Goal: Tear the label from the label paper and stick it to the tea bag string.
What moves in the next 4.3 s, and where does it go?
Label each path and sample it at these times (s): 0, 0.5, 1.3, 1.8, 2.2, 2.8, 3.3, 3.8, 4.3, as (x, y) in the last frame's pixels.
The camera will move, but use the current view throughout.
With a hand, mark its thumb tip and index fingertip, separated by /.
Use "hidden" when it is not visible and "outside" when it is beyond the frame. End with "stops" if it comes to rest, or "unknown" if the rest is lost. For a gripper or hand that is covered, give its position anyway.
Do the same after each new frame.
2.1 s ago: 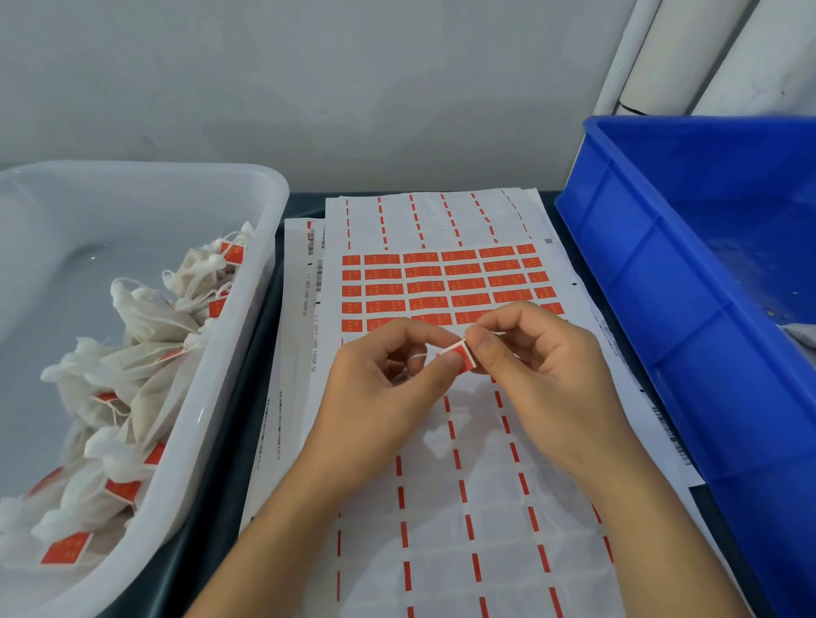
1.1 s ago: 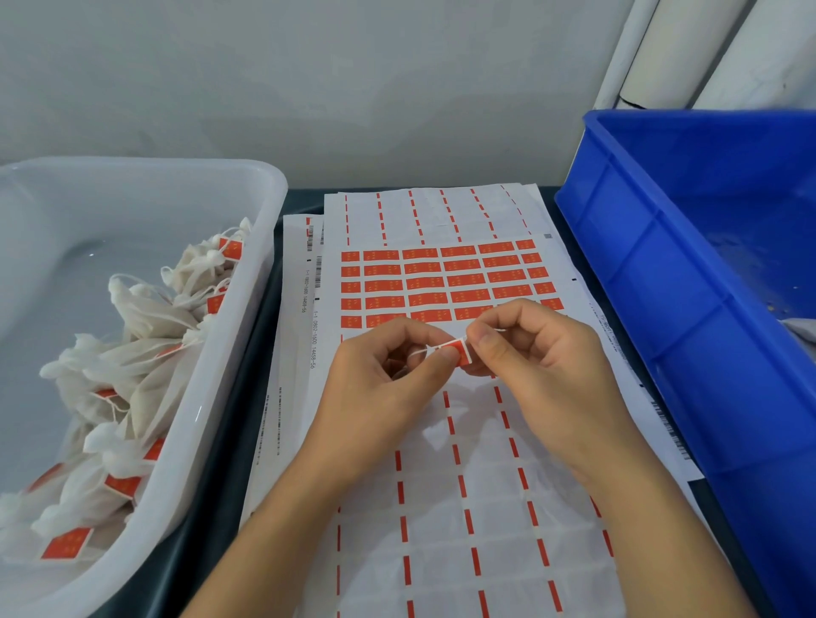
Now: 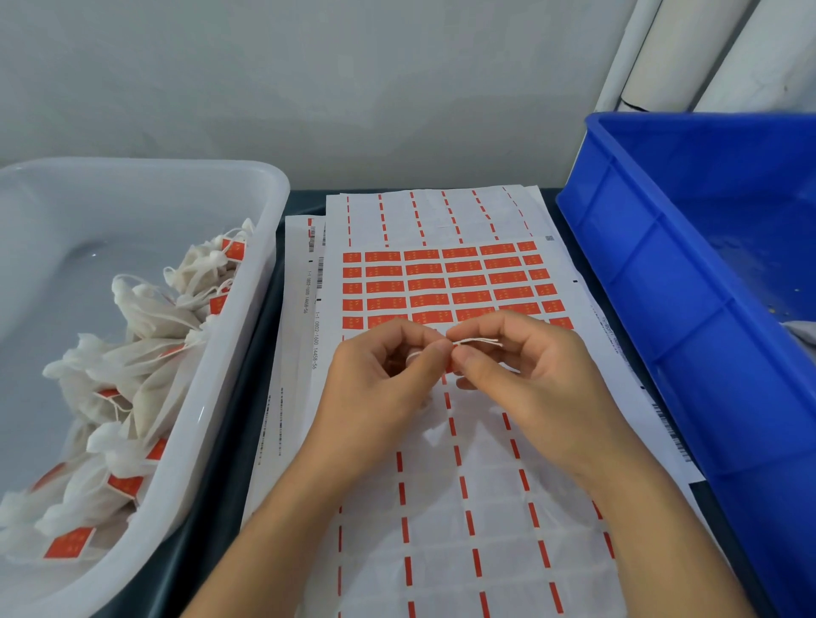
white tea bag with string: (413, 370) (410, 366) (408, 372) (407, 373) (408, 374) (413, 376) (402, 376) (418, 371) (305, 296)
red label: (450, 359) (457, 360) (459, 360) (456, 364) (458, 359) (456, 350) (473, 344) (473, 334) (399, 322)
left hand: (445, 342)/(457, 355) (449, 345)/(457, 355) (446, 343)/(457, 357) (447, 348)/(458, 361) (448, 350)/(455, 360) (459, 355)/(455, 367) (452, 351)/(447, 340) (437, 355)/(427, 358) (301, 295)/(304, 292)
right hand: (455, 351)/(451, 335) (461, 342)/(457, 341) (467, 341)/(454, 347) (457, 345)/(454, 347) (460, 342)/(458, 348) (462, 339)/(460, 340) (479, 324)/(473, 331) (487, 319)/(474, 316) (306, 417)/(315, 269)

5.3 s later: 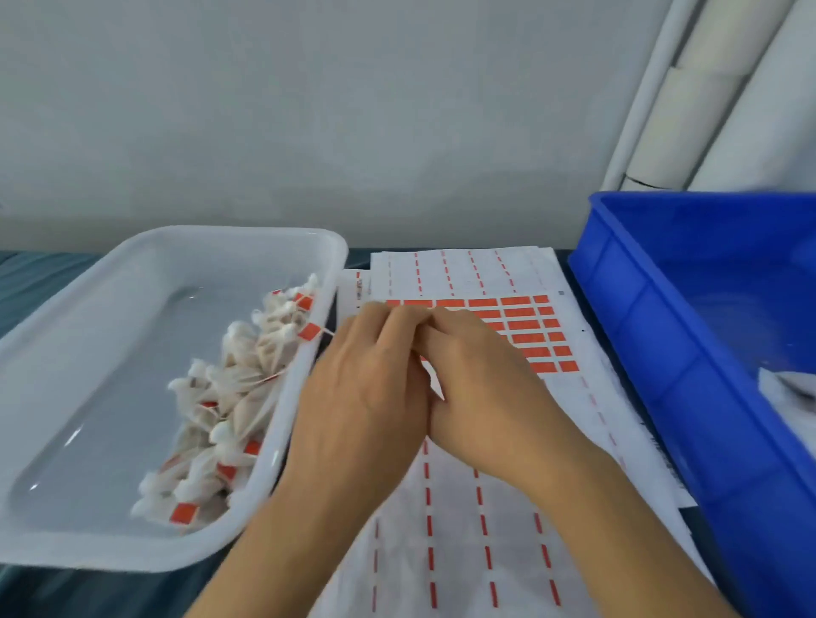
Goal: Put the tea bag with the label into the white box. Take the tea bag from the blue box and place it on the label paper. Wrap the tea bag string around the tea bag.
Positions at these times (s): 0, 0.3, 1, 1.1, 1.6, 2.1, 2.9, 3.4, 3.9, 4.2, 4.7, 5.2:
white tea bag with string: hidden hidden hidden hidden hidden hidden (793, 400) (786, 321) (512, 376) (498, 401) (494, 393) (468, 362)
left hand: (401, 363)/(428, 323) (511, 400)/(527, 378) (566, 428)/(567, 391) (582, 436)/(582, 396) (606, 441)/(606, 399) (633, 457)/(635, 414) (637, 454)/(644, 412) (691, 396)/(683, 370) (547, 403)/(512, 359) (514, 433)/(496, 392) (479, 393)/(485, 397) (473, 390)/(485, 371)
right hand: (409, 379)/(387, 332) (508, 434)/(488, 408) (813, 407)/(801, 389) (805, 439)/(796, 416) outside outside outside/(802, 401) outside (536, 354)/(523, 370) (515, 389)/(504, 390) (505, 370)/(503, 376) (442, 367)/(456, 346)

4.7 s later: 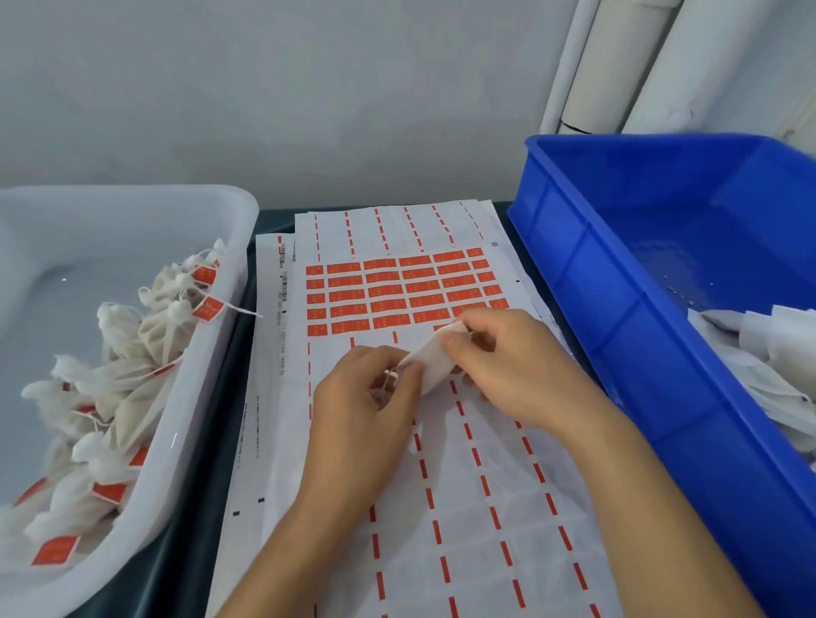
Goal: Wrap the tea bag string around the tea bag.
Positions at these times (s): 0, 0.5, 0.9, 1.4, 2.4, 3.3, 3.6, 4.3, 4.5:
white tea bag with string: (431, 359) (399, 328) (385, 359) (386, 362) (399, 377) (386, 346) (395, 370) stops
left hand: (414, 361)/(421, 365) (407, 359)/(419, 336) (357, 342)/(350, 314) (380, 332)/(382, 335) (405, 357)/(421, 381) (396, 331)/(419, 346) (420, 360)/(425, 376) (411, 372)/(416, 375) (410, 361)/(414, 365)
right hand: (442, 332)/(441, 340) (368, 336)/(383, 310) (407, 331)/(394, 312) (421, 328)/(424, 322) (495, 287)/(496, 288) (397, 347)/(401, 343) (412, 337)/(409, 332) (414, 342)/(408, 346) (412, 343)/(404, 345)

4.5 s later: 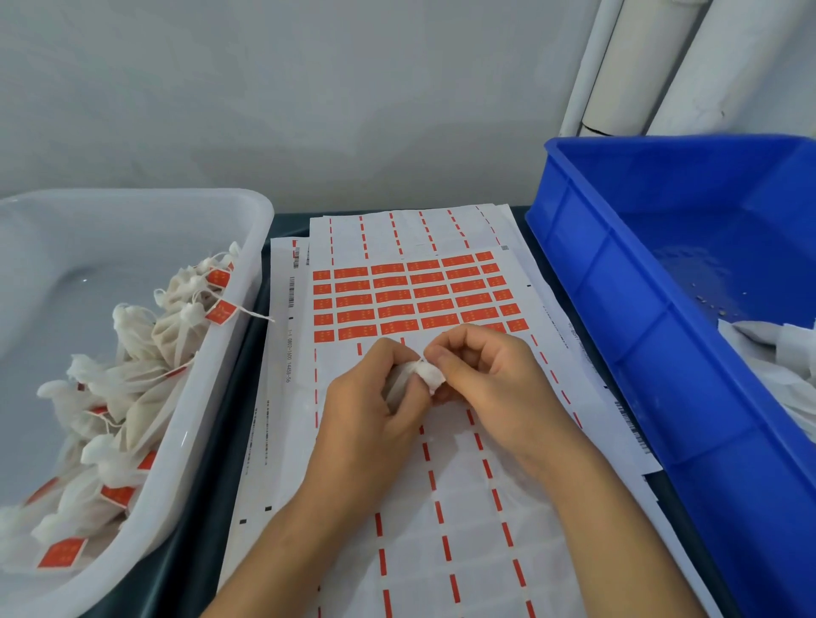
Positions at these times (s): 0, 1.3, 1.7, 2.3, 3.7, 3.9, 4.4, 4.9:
white tea bag with string: (413, 381) (400, 370) (394, 368) (394, 365) (388, 382) (391, 383) (391, 385) (383, 385)
left hand: (425, 369)/(429, 373) (408, 345)/(430, 378) (399, 346)/(427, 366) (401, 353)/(421, 383) (428, 357)/(441, 366) (434, 358)/(442, 364) (412, 352)/(422, 360) (421, 360)/(427, 365)
right hand: (427, 350)/(418, 352) (421, 349)/(422, 341) (411, 368)/(414, 341) (415, 364)/(420, 353) (451, 341)/(461, 334) (456, 343)/(466, 336) (453, 339)/(450, 323) (463, 323)/(463, 313)

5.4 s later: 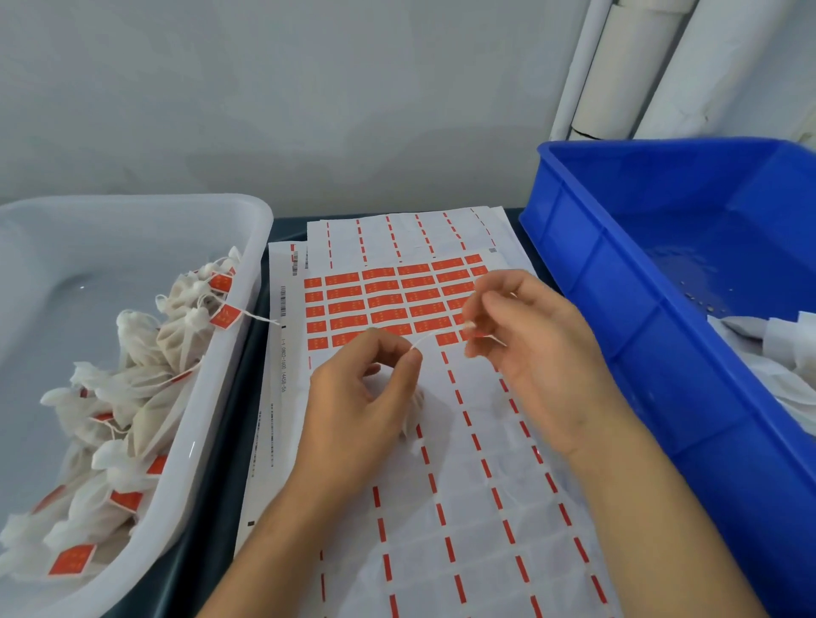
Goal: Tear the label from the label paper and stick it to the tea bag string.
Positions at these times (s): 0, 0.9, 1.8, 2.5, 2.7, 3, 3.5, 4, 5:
white tea bag with string: (412, 410) (409, 395) (399, 381) (396, 384) (394, 385) (395, 385) (393, 383) (389, 384) (405, 394)
left hand: (418, 351)/(421, 357) (417, 357)/(425, 365) (419, 358)/(427, 367) (417, 358)/(426, 366) (418, 358)/(427, 365) (418, 358)/(425, 365) (416, 357)/(425, 365) (413, 355)/(423, 362) (397, 333)/(403, 337)
right hand: (483, 297)/(471, 295) (421, 337)/(466, 318) (420, 336)/(456, 317) (434, 324)/(451, 332) (436, 323)/(452, 332) (433, 323)/(455, 327) (430, 330)/(450, 331) (441, 322)/(460, 314) (459, 300)/(450, 290)

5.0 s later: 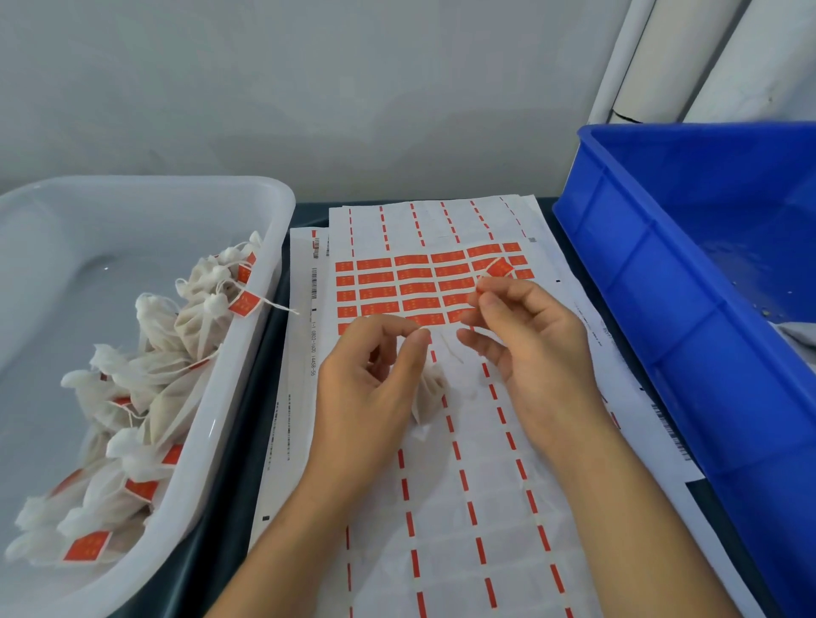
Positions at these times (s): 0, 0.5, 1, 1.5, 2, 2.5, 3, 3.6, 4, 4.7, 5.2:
white tea bag with string: (428, 392) (426, 391) (406, 377) (415, 393) (411, 400) (410, 399) (410, 400) (410, 400) (407, 394) (396, 400) (403, 398)
red label: (493, 274) (451, 290) (486, 277) (461, 284) (493, 269) (483, 283) (446, 333) (439, 337) (431, 338) (411, 328) (417, 329)
left hand: (422, 327)/(429, 331) (420, 329)/(427, 336) (425, 340)/(431, 327) (416, 334)/(432, 350) (429, 337)/(438, 346) (421, 329)/(437, 341) (419, 331)/(436, 346) (420, 333)/(440, 348) (417, 334)/(433, 343) (405, 325)/(419, 344) (414, 331)/(421, 344)
right hand: (489, 294)/(480, 282) (436, 333)/(442, 294) (467, 314)/(474, 285) (447, 330)/(454, 289) (476, 306)/(482, 274) (474, 299)/(481, 284) (445, 324)/(442, 323) (439, 329)/(439, 324) (443, 321)/(435, 311) (424, 350)/(414, 341) (443, 328)/(434, 327)

